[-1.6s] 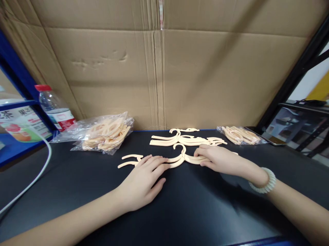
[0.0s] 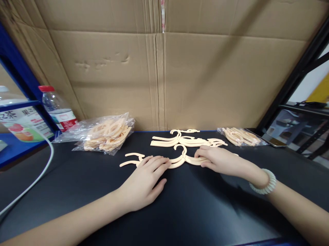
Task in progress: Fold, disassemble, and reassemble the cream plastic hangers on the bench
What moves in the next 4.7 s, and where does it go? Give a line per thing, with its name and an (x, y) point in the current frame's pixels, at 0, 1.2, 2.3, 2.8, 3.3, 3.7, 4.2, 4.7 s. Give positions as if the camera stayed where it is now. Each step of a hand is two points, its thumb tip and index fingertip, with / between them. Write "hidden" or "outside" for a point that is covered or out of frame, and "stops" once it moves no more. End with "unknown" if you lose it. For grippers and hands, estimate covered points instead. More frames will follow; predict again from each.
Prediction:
cream plastic hanger: (179, 141) (179, 141) (179, 141) (179, 141) (179, 140) (182, 128) (199, 140) (204, 153)
cream hanger end piece: hidden hidden (193, 124) (164, 161) (154, 155) (150, 147) (131, 142) (132, 146)
left hand: (162, 179)/(174, 166) (163, 182)/(178, 172) (164, 183)/(178, 173) (173, 172)/(173, 175) (165, 166)/(161, 171) (159, 161)/(161, 161) (150, 147)/(146, 148) (142, 155)/(140, 158)
right hand: (203, 161)/(198, 161) (210, 130)/(205, 131) (191, 126)/(192, 126) (159, 157)/(163, 153) (191, 145)/(190, 146) (192, 136)/(193, 137) (206, 151)/(199, 144) (209, 161)/(205, 159)

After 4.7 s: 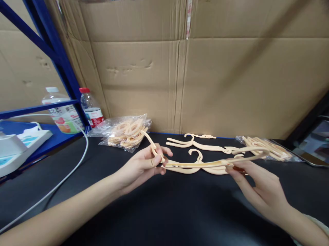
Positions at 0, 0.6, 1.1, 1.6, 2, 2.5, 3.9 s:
cream plastic hanger: (229, 162) (227, 164) (223, 169) (220, 168) (218, 153) (214, 149) (201, 166)
cream hanger end piece: (153, 146) (157, 149) (157, 152) (153, 154) (151, 161) (155, 163) (156, 163)
left hand: (166, 157)/(162, 158) (168, 162)/(163, 165) (171, 169)/(162, 169) (168, 169)/(160, 168) (171, 168)/(162, 167) (189, 208)/(184, 212) (185, 216)/(197, 201)
right hand: (232, 171)/(228, 169) (231, 171)/(227, 169) (230, 174)/(226, 175) (227, 177)/(223, 172) (226, 168)/(225, 161) (222, 165)/(220, 160) (211, 179)/(209, 160)

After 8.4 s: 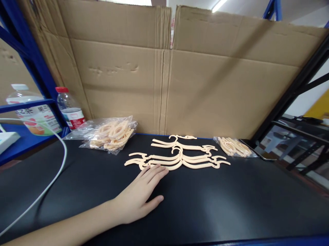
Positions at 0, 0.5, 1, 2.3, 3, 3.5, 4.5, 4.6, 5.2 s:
cream plastic hanger: (176, 143) (176, 143) (176, 143) (176, 143) (176, 143) (176, 143) (179, 127) (184, 128) (198, 145)
cream hanger end piece: (188, 138) (188, 138) (188, 138) (189, 132) (153, 160) (152, 166) (147, 164) (144, 167) (142, 153)
left hand: (159, 195)/(170, 173) (159, 194)/(171, 174) (159, 193)/(177, 186) (161, 189)/(177, 186) (159, 163)/(161, 163) (155, 161)/(158, 171) (161, 165)/(157, 168) (160, 166)/(157, 168) (155, 155)/(152, 158)

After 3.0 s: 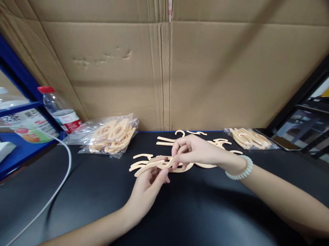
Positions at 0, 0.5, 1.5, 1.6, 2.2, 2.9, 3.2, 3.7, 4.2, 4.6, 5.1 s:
cream plastic hanger: (184, 140) (184, 140) (187, 122) (194, 123) (215, 144) (215, 153) (215, 154) (214, 157) (212, 157) (214, 156) (208, 159)
cream hanger end piece: (160, 164) (160, 169) (153, 170) (150, 174) (146, 157) (148, 156) (149, 157) (152, 162) (150, 166) stops
left hand: (168, 168)/(171, 168) (163, 166)/(168, 177) (171, 173)/(167, 175) (170, 173)/(167, 175) (163, 161)/(159, 164) (161, 164)/(158, 168) (162, 165)/(159, 168) (167, 169)/(160, 170) (167, 170)/(160, 174) (168, 170)/(162, 173) (167, 176)/(159, 174)
right hand: (173, 162)/(174, 159) (195, 139)/(194, 141) (198, 128)/(193, 123) (201, 133)/(196, 130) (215, 153)/(213, 152) (218, 158)/(213, 155) (218, 159)/(214, 156) (217, 161)/(213, 160) (216, 163)/(211, 162) (218, 161)/(213, 160) (217, 165)/(209, 161)

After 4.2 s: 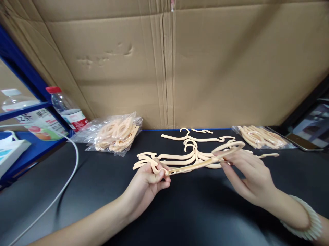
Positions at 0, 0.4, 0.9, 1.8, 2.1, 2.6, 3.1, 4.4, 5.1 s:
cream plastic hanger: (220, 157) (221, 156) (215, 159) (212, 142) (200, 156) (200, 163) (201, 160) stops
cream hanger end piece: (154, 165) (154, 163) (154, 164) (148, 165) (149, 180) (149, 171) (150, 162) stops
left hand: (171, 170)/(163, 174) (171, 170)/(165, 173) (171, 176)/(163, 174) (182, 195)/(188, 197) (188, 224)/(203, 219) (182, 203)/(192, 189) (182, 204)/(190, 184) (183, 200)/(190, 183) (183, 200)/(191, 183)
right hand: (224, 164)/(219, 163) (226, 162)/(221, 161) (225, 166)/(216, 161) (221, 156)/(214, 146) (214, 166)/(206, 162) (214, 168)/(212, 171) (207, 170)/(203, 150) (208, 165)/(201, 149) (209, 161)/(204, 147)

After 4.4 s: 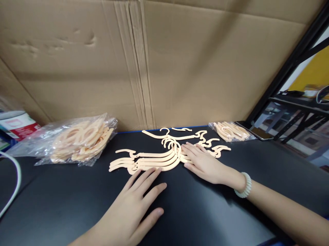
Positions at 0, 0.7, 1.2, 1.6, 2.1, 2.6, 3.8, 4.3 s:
cream plastic hanger: (168, 137) (168, 137) (168, 137) (168, 137) (168, 137) (168, 137) (166, 138) (168, 128)
cream hanger end piece: (182, 129) (182, 129) (182, 129) (182, 129) (182, 129) (183, 130) (142, 187) (137, 186)
left hand: (159, 205)/(168, 186) (159, 206)/(168, 186) (159, 218)/(174, 201) (159, 217)/(175, 201) (158, 223)/(174, 203) (158, 224)/(175, 204) (157, 188)/(155, 194) (153, 188)/(150, 189)
right hand: (186, 164)/(180, 149) (186, 160)/(182, 147) (212, 145)/(205, 166) (218, 142)/(212, 150) (197, 127)/(193, 126) (190, 131)/(187, 132) (183, 138)/(181, 137) (188, 133)/(187, 133)

